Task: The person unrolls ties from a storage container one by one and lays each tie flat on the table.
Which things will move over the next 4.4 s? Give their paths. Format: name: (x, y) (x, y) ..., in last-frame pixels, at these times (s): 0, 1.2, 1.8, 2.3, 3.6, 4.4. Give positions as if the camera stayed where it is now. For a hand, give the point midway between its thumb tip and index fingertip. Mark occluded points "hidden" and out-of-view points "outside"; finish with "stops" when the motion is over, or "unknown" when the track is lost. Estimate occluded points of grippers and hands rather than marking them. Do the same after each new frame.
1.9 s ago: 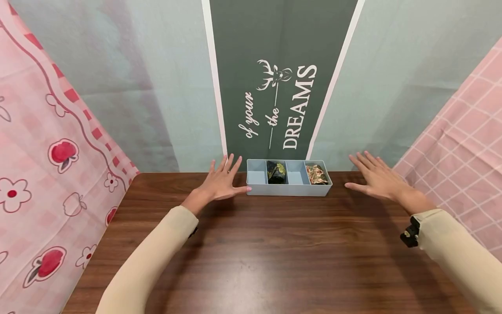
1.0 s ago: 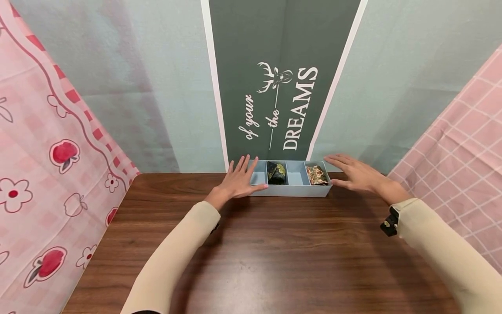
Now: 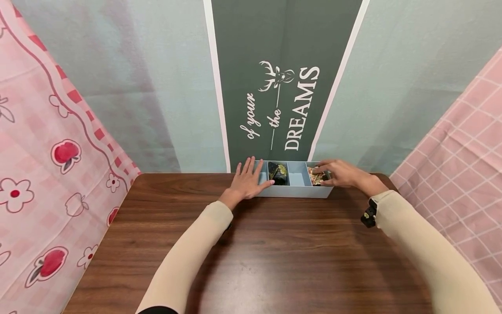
cream floral patterned tie: (318, 177) (317, 175) (319, 173) (322, 171) (318, 197) (312, 215)
right hand: (324, 179) (324, 175) (327, 170) (330, 169) (326, 194) (320, 213)

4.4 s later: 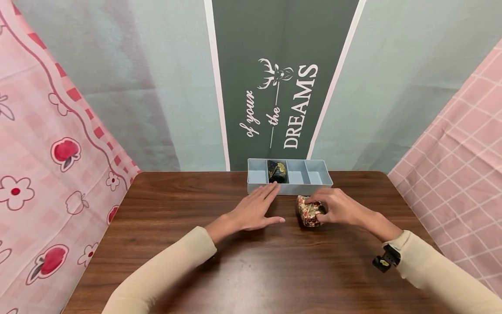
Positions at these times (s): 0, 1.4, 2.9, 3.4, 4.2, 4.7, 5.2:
cream floral patterned tie: (311, 212) (300, 219) (297, 223) (299, 222) stops
left hand: (287, 203) (304, 212) (292, 230) (290, 228) (283, 229) (299, 223) (302, 227)
right hand: (319, 210) (307, 218) (310, 224) (314, 223) (328, 223) (323, 224) (323, 224)

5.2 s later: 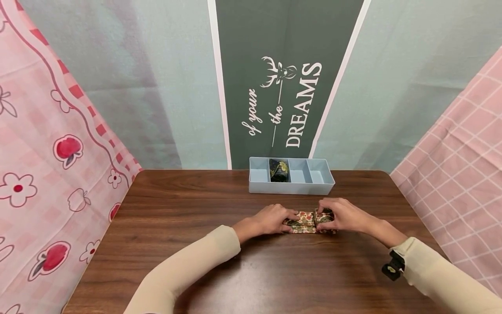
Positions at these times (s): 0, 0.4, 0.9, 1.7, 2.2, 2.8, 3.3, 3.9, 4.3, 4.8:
left hand: (303, 227) (303, 227) (301, 227) (295, 228) (293, 229) (290, 230) (291, 229) (313, 227) (311, 228) (306, 230)
right hand: (324, 224) (325, 224) (329, 222) (338, 225) (341, 224) (348, 224) (345, 225) (345, 225) (345, 224) (349, 224)

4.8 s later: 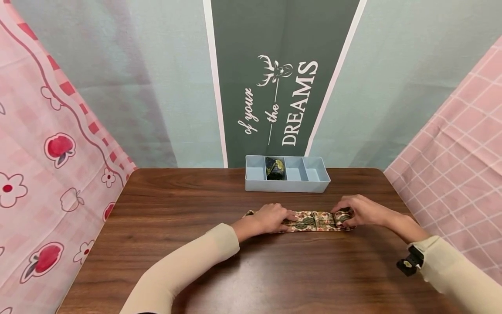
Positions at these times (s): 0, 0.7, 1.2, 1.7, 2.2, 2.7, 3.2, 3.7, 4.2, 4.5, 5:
left hand: (302, 227) (294, 227) (289, 228) (284, 228) (282, 228) (292, 221) (309, 222) (310, 225) (308, 226) (305, 226) (299, 228)
right hand: (344, 221) (348, 224) (347, 221) (348, 221) (352, 223) (348, 223) (346, 223) (345, 224) (347, 221) (348, 221) (355, 223)

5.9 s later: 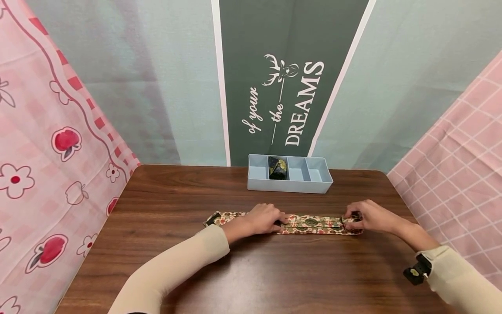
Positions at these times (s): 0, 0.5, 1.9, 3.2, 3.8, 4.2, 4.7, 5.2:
right hand: (353, 226) (355, 224) (355, 226) (356, 224) (362, 224) (359, 227) (361, 224) (366, 224)

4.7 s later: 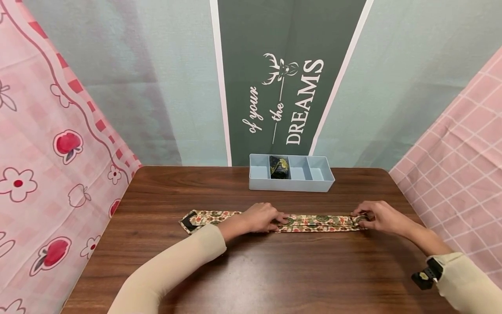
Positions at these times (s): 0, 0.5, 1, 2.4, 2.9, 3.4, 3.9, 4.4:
cream floral patterned tie: (285, 223) (283, 223) (280, 223) (273, 222) (272, 222) (269, 221) (265, 221) (263, 221)
left hand: (290, 229) (286, 229) (283, 229) (309, 227) (304, 228) (297, 227) (289, 227) (283, 225)

